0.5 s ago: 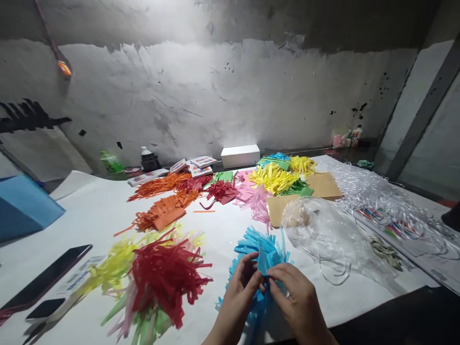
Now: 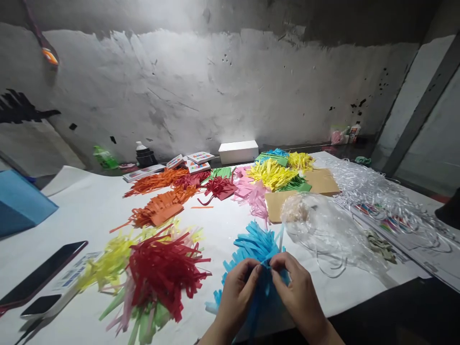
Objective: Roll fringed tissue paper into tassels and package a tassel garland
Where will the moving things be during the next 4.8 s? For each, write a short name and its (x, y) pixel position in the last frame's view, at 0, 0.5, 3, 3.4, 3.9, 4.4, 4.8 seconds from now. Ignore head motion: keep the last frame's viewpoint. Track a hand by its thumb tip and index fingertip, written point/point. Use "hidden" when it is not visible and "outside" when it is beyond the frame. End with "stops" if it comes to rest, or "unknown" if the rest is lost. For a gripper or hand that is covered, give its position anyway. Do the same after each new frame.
stack of blue fringed tissue paper: (255, 264) (257, 262) (202, 202) stops
blue fringed tissue sheet: hidden hidden (281, 266) (272, 274) (308, 236) (268, 281) (271, 283)
left hand: (262, 265)/(263, 276) (264, 266)/(263, 278) (278, 260)/(282, 255) (265, 240)/(266, 249) (280, 260)/(281, 255) (252, 311)/(262, 291) (259, 307)/(266, 309)
right hand: (274, 269)/(270, 272) (274, 279)/(267, 272) unknown

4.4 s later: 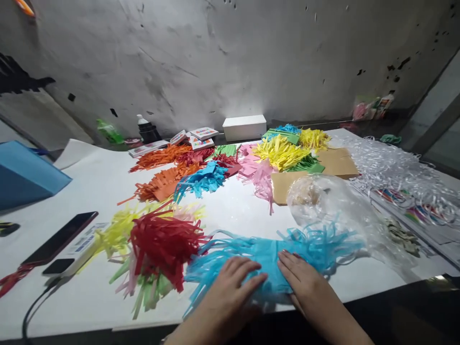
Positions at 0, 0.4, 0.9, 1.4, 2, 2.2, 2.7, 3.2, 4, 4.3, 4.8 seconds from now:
left hand: (251, 290)/(262, 274) (258, 288)/(266, 289) (268, 297)/(266, 292) (259, 273)/(266, 267) (262, 250)/(262, 253) (262, 252)/(262, 248) (268, 283)/(268, 281) (256, 256)/(257, 264) (261, 276)/(261, 279) (253, 268)/(255, 272) (261, 268)/(265, 275)
right hand: (295, 282)/(276, 263) (290, 297)/(280, 292) (290, 287)/(279, 284) (291, 269)/(287, 272) (292, 251)/(287, 246) (285, 268)/(279, 271) (287, 283)/(275, 276) (284, 255)/(282, 262) (288, 269)/(280, 275) (281, 255)/(281, 261) (273, 267)/(270, 275)

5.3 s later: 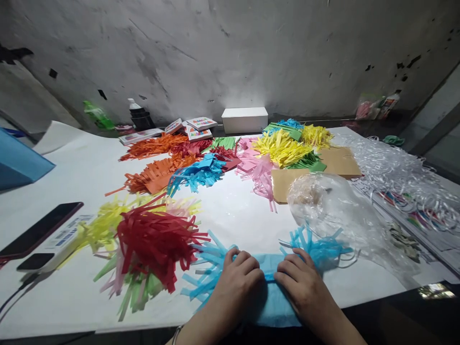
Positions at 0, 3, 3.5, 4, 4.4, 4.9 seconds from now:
blue fringed tissue sheet: (269, 276) hidden hidden hidden (311, 335) outside

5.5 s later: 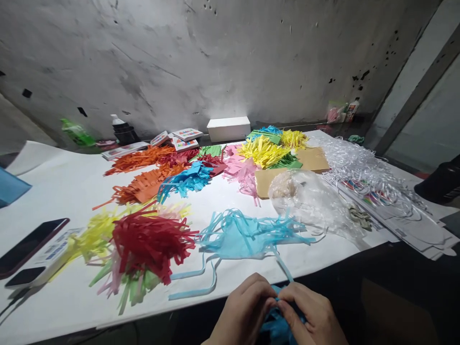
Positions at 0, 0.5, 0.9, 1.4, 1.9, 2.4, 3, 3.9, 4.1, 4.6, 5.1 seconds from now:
blue fringed tissue sheet: (277, 314) (273, 317) (274, 311) (269, 303) (170, 236) (152, 233) stops
blue fringed tissue sheet: (246, 237) (246, 237) (246, 237) (246, 237) (244, 239) (252, 248) (246, 263) (253, 254) (244, 256) (252, 272) (249, 271)
left hand: (273, 299)/(276, 305) (271, 295)/(271, 304) (260, 300)/(264, 308) (249, 313)/(253, 313) (125, 224)/(122, 216) (242, 246)/(242, 230) (232, 255)/(226, 236) (235, 254)/(234, 258) (226, 254)/(229, 254) (239, 275)/(241, 285) (236, 274)/(244, 275)
right hand: (282, 302)/(279, 315) (280, 302)/(275, 313) (280, 304)/(272, 309) (276, 308)/(270, 315) (257, 257)/(247, 247) (268, 268)/(258, 266) (268, 280)/(260, 281) (267, 244)/(265, 237) (256, 282)/(253, 266) (271, 280)/(264, 281) (267, 269)/(256, 270)

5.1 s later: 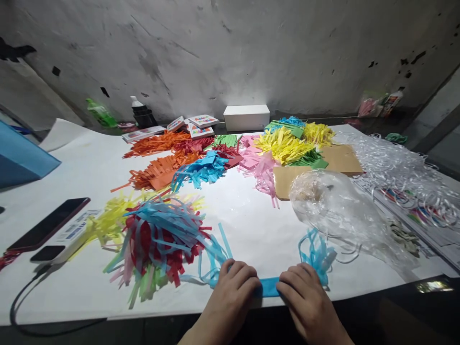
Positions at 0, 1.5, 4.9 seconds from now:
blue fringed tissue sheet: (269, 287) (274, 298) (377, 327)
left hand: (252, 284)/(261, 287) (264, 299)/(262, 305) (365, 289)/(351, 280)
right hand: (290, 288)/(277, 286) (294, 297)/(288, 302) (380, 307)/(359, 302)

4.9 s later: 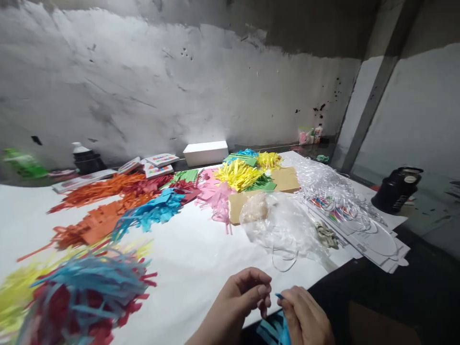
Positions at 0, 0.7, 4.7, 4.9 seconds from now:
blue fringed tissue sheet: (279, 321) outside (64, 300) (64, 300)
stack of orange fringed tissue paper: (92, 225) (92, 225) hidden (56, 220)
left hand: (269, 289)/(269, 286) outside/(212, 344) unknown
right hand: (286, 302)/(278, 306) (227, 344)/outside (146, 241)/(149, 248) (118, 226)/(117, 229)

